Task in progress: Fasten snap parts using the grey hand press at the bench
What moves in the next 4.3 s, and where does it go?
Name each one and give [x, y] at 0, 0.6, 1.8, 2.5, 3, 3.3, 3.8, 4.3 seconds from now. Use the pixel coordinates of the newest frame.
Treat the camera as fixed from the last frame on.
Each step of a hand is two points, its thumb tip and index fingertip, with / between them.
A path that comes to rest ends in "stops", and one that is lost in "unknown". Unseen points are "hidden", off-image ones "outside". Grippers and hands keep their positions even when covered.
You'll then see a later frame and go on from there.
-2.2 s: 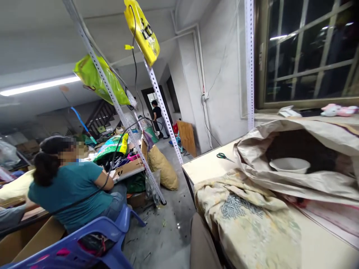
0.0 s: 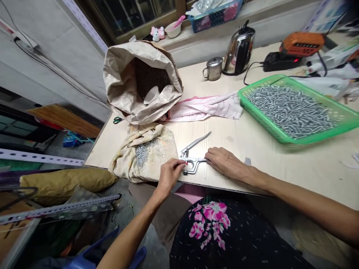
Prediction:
grey metal hand press: [195, 159] [194, 160] [193, 161] [193, 161] [193, 161] [193, 160] [193, 161] [202, 155]
left hand: [184, 165]/[186, 165] [182, 165]/[184, 165] [190, 167]/[184, 174] [190, 167]/[186, 175] [190, 167]/[185, 175] [192, 168]/[186, 175] [189, 166]/[186, 168] [203, 162]/[205, 146]
right hand: [208, 159]/[210, 163] [209, 158]/[209, 162] [210, 155]/[209, 160] [209, 166]/[196, 141] [205, 163]/[203, 148] [205, 164]/[202, 147] [204, 162]/[205, 152] [211, 163]/[208, 148]

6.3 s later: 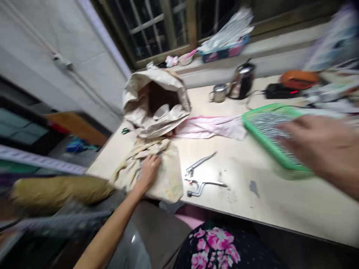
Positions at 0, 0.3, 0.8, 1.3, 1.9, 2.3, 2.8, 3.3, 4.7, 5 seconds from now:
grey metal hand press: [199, 182] [196, 177] [196, 178] [196, 181] [196, 181] [196, 180] [196, 179] [207, 176] [201, 176] [200, 177]
left hand: [156, 163]/[158, 165] [160, 157]/[161, 160] [171, 164]/[168, 164] [193, 186]/[187, 191] [192, 188]/[188, 192] [191, 188]/[188, 192] [190, 186]/[188, 189] [208, 183]/[210, 165] [150, 164]/[149, 166] [152, 163]/[151, 166]

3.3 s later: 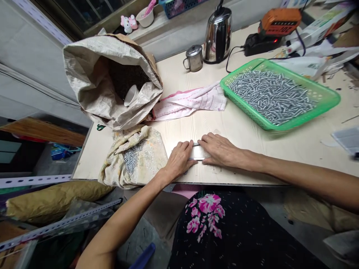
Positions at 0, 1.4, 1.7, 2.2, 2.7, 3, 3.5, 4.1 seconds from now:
grey metal hand press: [195, 153] [188, 155] [188, 157] [189, 151] [183, 154] [181, 148] [183, 153] [183, 150]
small metal snap pin: hidden hidden hidden hidden [164, 155] [169, 155] [173, 160] [177, 157]
left hand: [195, 161]/[195, 143] [136, 155]/[136, 157] [138, 154]/[139, 156] [152, 155]/[153, 156] [167, 156]/[166, 155] [171, 156]/[171, 158] [175, 159]/[174, 162] [178, 156]/[176, 162]
right hand: [204, 160]/[201, 146] [190, 148]/[191, 149] [190, 158]/[190, 156] [195, 152]/[199, 154] [188, 154]/[192, 153] [186, 147]/[191, 148] [187, 152]/[191, 151] [189, 149]/[191, 149]

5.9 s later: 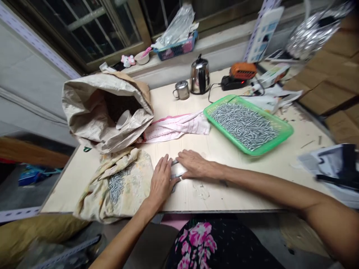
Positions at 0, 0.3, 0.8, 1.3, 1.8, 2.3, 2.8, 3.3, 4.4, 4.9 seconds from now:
grey metal hand press: [177, 171] [183, 169] [182, 171] [173, 181] [176, 179] [168, 190] [167, 190] [168, 190] [170, 178] [180, 170]
left hand: [177, 178]/[174, 163] [180, 175]/[182, 164] [181, 177]/[182, 168] [157, 184]/[158, 187] [168, 187]/[167, 192] [166, 201]/[166, 198] [169, 182]/[168, 181] [198, 92]/[209, 105] [133, 185]/[137, 184] [129, 174]/[133, 174]
right hand: [181, 177]/[181, 165] [188, 174]/[187, 165] [185, 161]/[188, 158] unknown

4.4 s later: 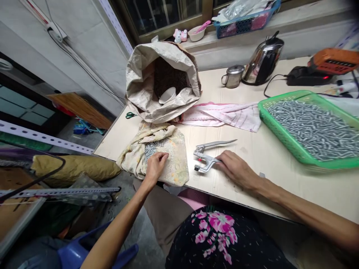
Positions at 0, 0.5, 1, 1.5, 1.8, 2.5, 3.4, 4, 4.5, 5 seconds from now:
grey metal hand press: [209, 158] [216, 155] [221, 152] [218, 152] [218, 154] [225, 152] [229, 151] [231, 151] stops
small metal snap pin: hidden hidden hidden [174, 153] [198, 152] [213, 156] [217, 157] stops
left hand: [166, 155]/[168, 156] [162, 145]/[164, 146] [176, 147]/[176, 147] [179, 156]/[175, 153] [202, 156]/[198, 155] [215, 156]/[210, 161] [220, 157]/[214, 162] [221, 156]/[215, 160] stops
right hand: [217, 163]/[215, 164] [223, 158]/[223, 158] [211, 150]/[209, 147] [211, 138]/[210, 142] [230, 160]/[228, 155] [236, 154]/[233, 154] [238, 154]/[231, 154] [241, 154]/[233, 152] [240, 156]/[231, 152] [242, 154]/[234, 152]

